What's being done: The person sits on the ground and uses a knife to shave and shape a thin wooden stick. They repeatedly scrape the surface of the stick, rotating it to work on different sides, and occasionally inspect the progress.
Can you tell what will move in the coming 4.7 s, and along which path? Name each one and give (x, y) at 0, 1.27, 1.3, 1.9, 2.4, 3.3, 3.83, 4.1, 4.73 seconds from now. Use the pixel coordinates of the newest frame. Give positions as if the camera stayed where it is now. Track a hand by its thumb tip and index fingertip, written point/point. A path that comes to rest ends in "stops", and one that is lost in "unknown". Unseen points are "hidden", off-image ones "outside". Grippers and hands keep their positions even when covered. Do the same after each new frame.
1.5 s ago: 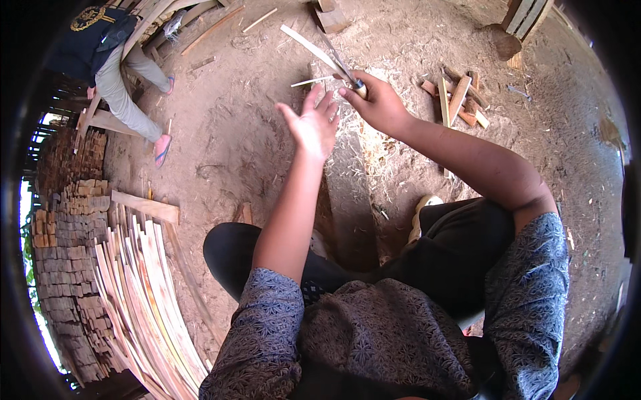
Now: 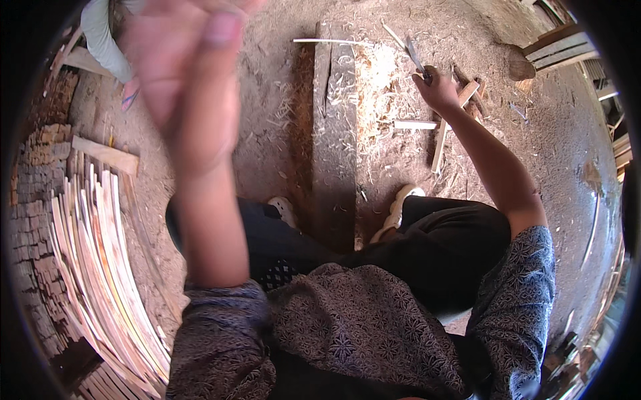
knife with a narrow metal blade: (418, 61) (349, 110) (349, 112) (360, 122) (354, 130) (340, 131) (342, 125) (345, 109) (347, 108)
thin pale wooden stick: (403, 46) (331, 102) (329, 103) (319, 99) (325, 132) (332, 135) (337, 134) (337, 129) (335, 127)
left hand: (185, 23)/(239, 32) (306, 81)/(308, 81) (305, 80)/(308, 80) (311, 96)/(308, 91) (320, 158)/(306, 162) (355, 196)/(340, 185) (368, 197)/(346, 188) (372, 189)/(349, 180) (370, 187)/(348, 180)
right hand: (412, 76)/(423, 73) (343, 122)/(339, 122) (341, 123)/(337, 123) (365, 126)/(369, 129) (355, 134)/(347, 124) (354, 134)/(350, 130) (356, 127)/(355, 125) (355, 111)/(354, 108) (355, 112)/(356, 110)

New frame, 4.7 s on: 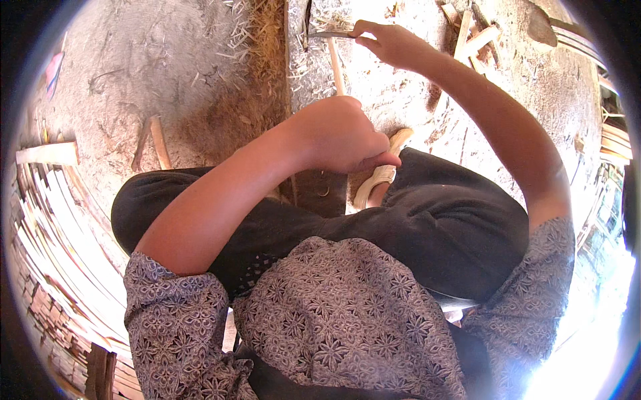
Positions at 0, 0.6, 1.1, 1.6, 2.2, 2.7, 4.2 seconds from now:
knife with a narrow metal blade: (343, 35) (339, 56) (349, 76) (339, 41) (340, 51) (371, 66) (361, 63)
left hand: (386, 166)/(354, 150) (387, 171)/(354, 155) (388, 148)/(369, 136) (384, 150)/(360, 137) (386, 151)/(361, 139) (388, 137)/(370, 132) (376, 92)/(368, 87)
right hand: (355, 42)/(355, 38) (359, 62)/(356, 56) (373, 81)/(371, 79) (352, 47)/(356, 44) (356, 51)/(361, 49) (399, 89)/(384, 70) (390, 84)/(374, 65)

